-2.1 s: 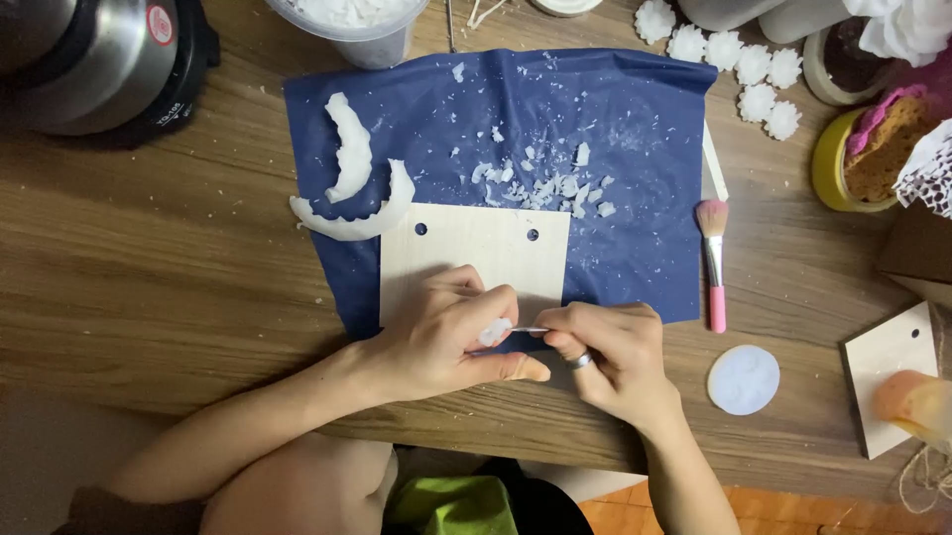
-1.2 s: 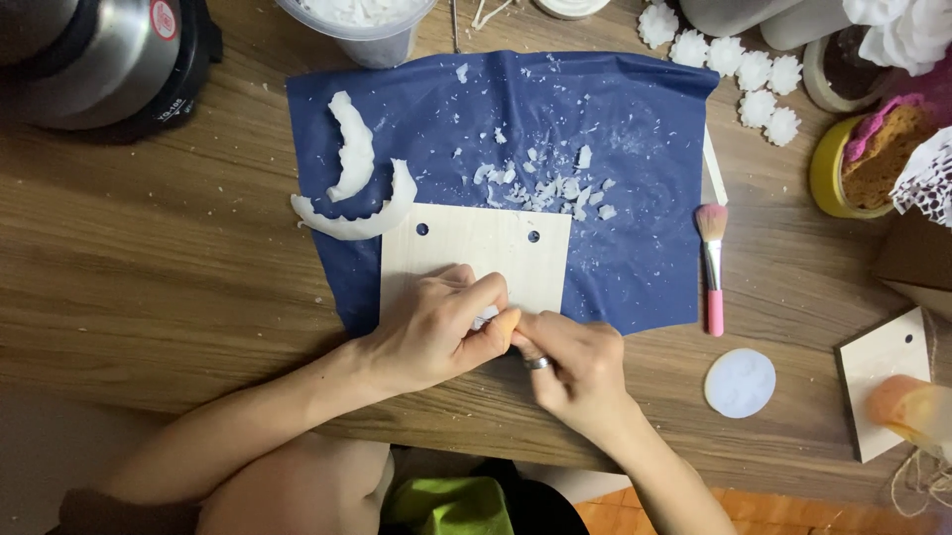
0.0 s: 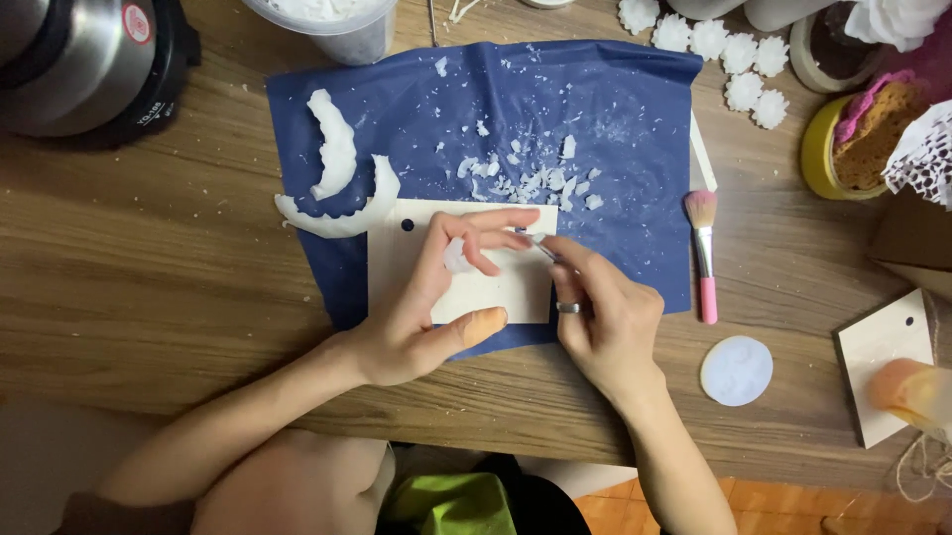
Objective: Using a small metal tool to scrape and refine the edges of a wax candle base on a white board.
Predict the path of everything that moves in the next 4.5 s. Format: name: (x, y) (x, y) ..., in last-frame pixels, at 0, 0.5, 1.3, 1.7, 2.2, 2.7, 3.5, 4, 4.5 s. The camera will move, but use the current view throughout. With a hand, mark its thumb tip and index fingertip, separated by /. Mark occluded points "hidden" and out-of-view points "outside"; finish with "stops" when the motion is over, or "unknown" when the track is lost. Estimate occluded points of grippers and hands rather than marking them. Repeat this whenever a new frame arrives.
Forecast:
metal scraping tool: (547, 253) (555, 236) (526, 303) (516, 312) (511, 315) (510, 310) (518, 284) (532, 274) (521, 283)
small white wax piece: (457, 254) (455, 250) (486, 283) (479, 297) (483, 298) (480, 301) (424, 260) (452, 260) (477, 260)
left hand: (498, 311)/(480, 271) (491, 310)/(473, 268) (491, 305)/(515, 242) (512, 333)/(513, 284) (513, 326)/(503, 287) (510, 310)/(498, 304) (490, 263)/(449, 265) (479, 275)/(453, 239) (478, 280)/(514, 243)
right hand: (568, 268)/(550, 249) (596, 286)/(574, 211) (554, 309)/(529, 284) (533, 314)/(519, 301) (534, 320)/(519, 302) (543, 321)/(517, 295) (567, 297)/(529, 275) (551, 279)/(542, 254) (544, 288)/(527, 265)

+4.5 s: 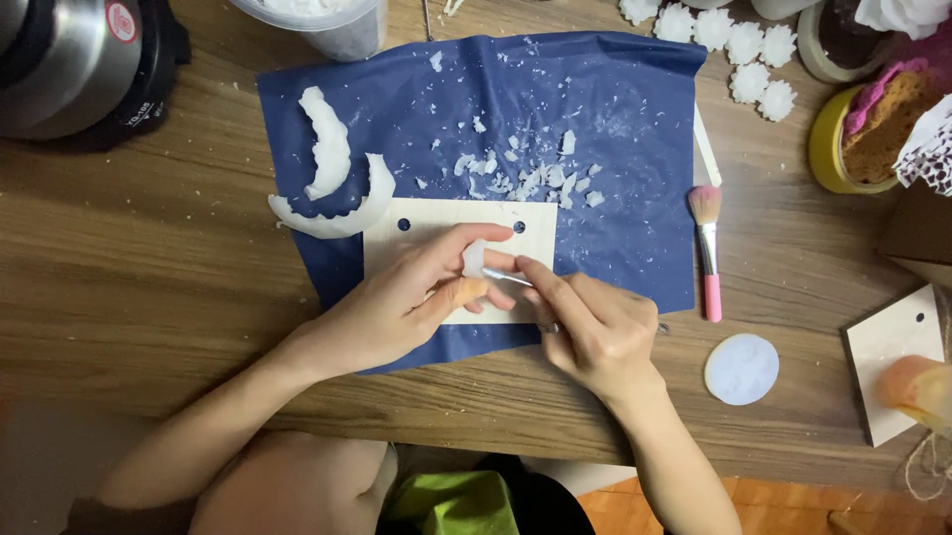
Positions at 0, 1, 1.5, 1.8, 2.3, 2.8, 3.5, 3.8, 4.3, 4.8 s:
metal scraping tool: (521, 281) (512, 307) (513, 315) (515, 310) (513, 295) (547, 256) (596, 230) (616, 220) (522, 281) (509, 295)
small white wax piece: (474, 259) (477, 282) (477, 298) (478, 299) (475, 288) (459, 263) (470, 243) (480, 253) (491, 268) (480, 280)
left hand: (476, 279)/(512, 241) (504, 317)/(493, 287) (505, 322)/(491, 302) (512, 312)/(498, 302) (514, 307)/(493, 305) (504, 296)/(483, 278) (463, 248)/(465, 211) (481, 260)/(476, 230) (502, 285)/(519, 254) (502, 294)/(497, 282)
right hand: (544, 286)/(527, 263) (554, 303)/(518, 285) (536, 319)/(520, 303) (540, 315)/(519, 300) (543, 302)/(520, 282) (555, 267)/(549, 251) (606, 249)/(575, 213) (624, 252)/(620, 179) (551, 294)/(533, 286) (527, 300)/(512, 288)

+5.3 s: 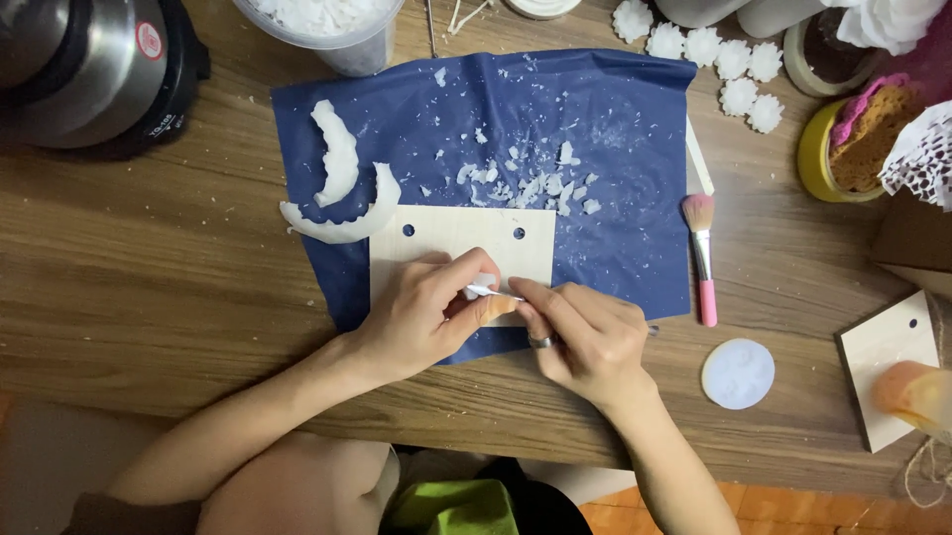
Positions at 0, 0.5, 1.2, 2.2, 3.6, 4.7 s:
metal scraping tool: (512, 297) (517, 309) (534, 285) (531, 281) (519, 293) (541, 280)
small white wax piece: (480, 285) (481, 292) (500, 271) (500, 271) (494, 279) (493, 279)
left hand: (511, 296)/(493, 297) (512, 298)/(480, 305) (510, 301)/(488, 269) (502, 268)/(461, 293) (499, 348)/(515, 282) (485, 313)/(485, 303)
right hand: (527, 306)/(516, 293) (520, 310)/(515, 309) (539, 292)/(529, 271) (570, 308)/(526, 254) (522, 298)/(539, 322) (546, 287)/(574, 299)

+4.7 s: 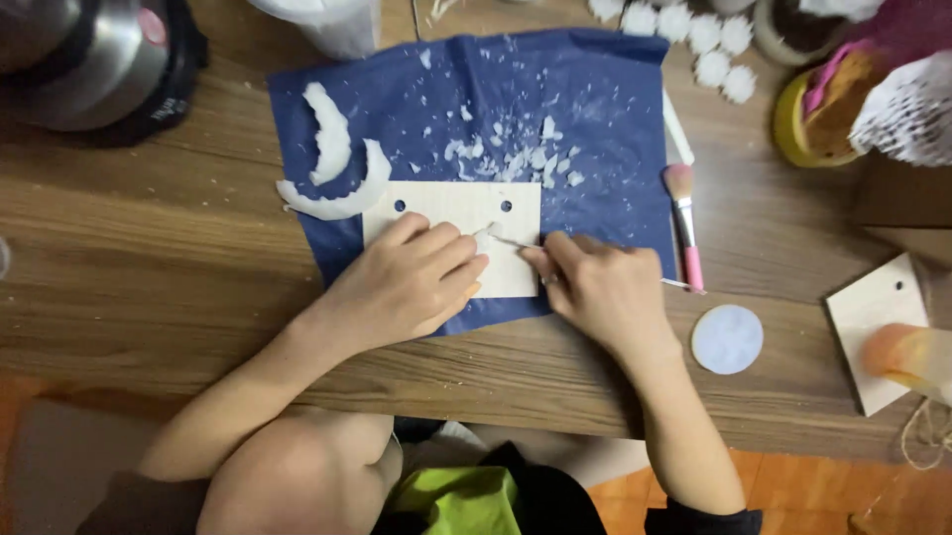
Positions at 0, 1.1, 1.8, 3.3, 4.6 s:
metal scraping tool: (528, 247) (512, 241) (521, 236) (528, 232) (501, 256)
white wax offcut: (494, 229) (494, 221) (494, 212) (508, 197) (508, 197)
left hand: (474, 275)/(474, 266) (471, 246)/(481, 244) (461, 239)/(474, 245) (472, 247)/(474, 250) (368, 324)/(352, 336)
right hand: (533, 253)/(561, 264) (560, 268)/(524, 254) (566, 278)/(532, 246) (563, 267)/(539, 252) (540, 283)/(517, 257)

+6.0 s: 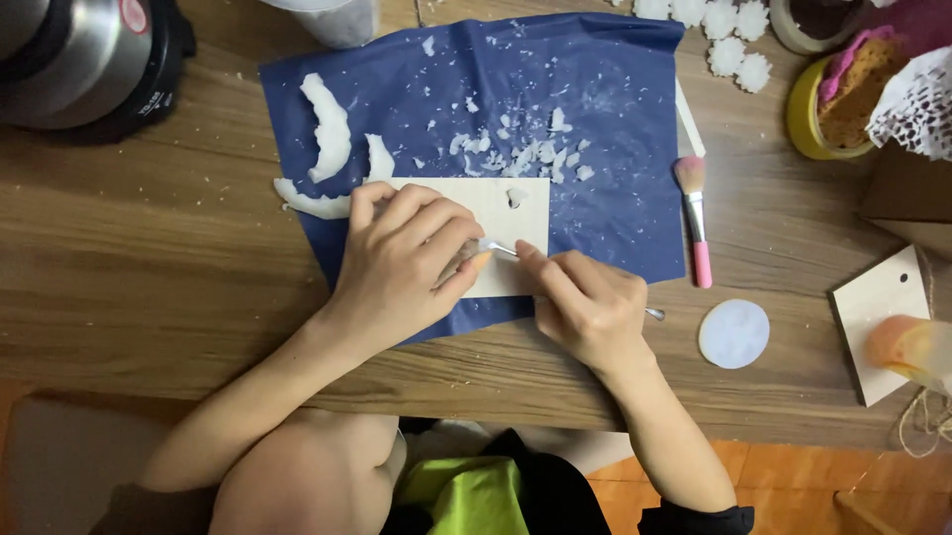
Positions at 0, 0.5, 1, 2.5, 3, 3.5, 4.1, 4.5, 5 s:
metal scraping tool: (512, 253) (530, 231) (530, 232) (514, 240) (494, 257) (508, 252) (512, 258) (518, 247) (533, 231)
small white wax piece: (476, 248) (471, 237) (466, 224) (458, 234) (452, 233) (467, 237) (466, 250) (467, 249) (439, 270)
left hand: (477, 249)/(477, 242) (480, 245)/(492, 224) (469, 230)/(483, 180) (478, 247)/(456, 225) (440, 217)/(453, 215) (459, 218)/(452, 236) (465, 251)/(468, 236) (470, 245)/(458, 246) (476, 265)/(446, 270)
right hand: (552, 280)/(536, 270) (563, 245)/(542, 243) (564, 244)/(541, 230) (553, 253)/(534, 241) (542, 262)/(507, 247) (549, 257)/(524, 245) (531, 259)/(533, 264) (546, 254)/(541, 262) (546, 245)/(557, 241)

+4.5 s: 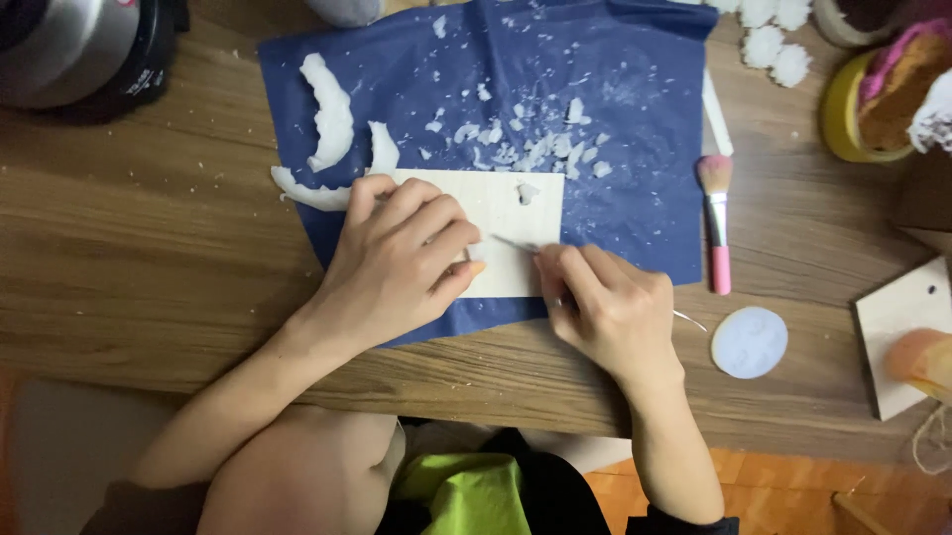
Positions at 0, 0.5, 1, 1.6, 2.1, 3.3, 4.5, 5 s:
metal scraping tool: (530, 248) (539, 225) (539, 225) (543, 216) (532, 264) stops
small white wax piece: (476, 251) (446, 272) (440, 269) (445, 267) (432, 267) (463, 258) (477, 246) (475, 247)
left hand: (480, 247)/(466, 248) (485, 268)/(454, 272) (481, 271)/(454, 277) (486, 265)/(462, 274) (483, 263)/(456, 266) (492, 262)/(487, 253) (488, 260)/(486, 246) (489, 261)/(487, 245)
right hand: (559, 258)/(554, 266) (560, 249)/(572, 245) (571, 255)/(583, 260) (573, 254)/(585, 250) (671, 348)/(671, 328) outside outside outside

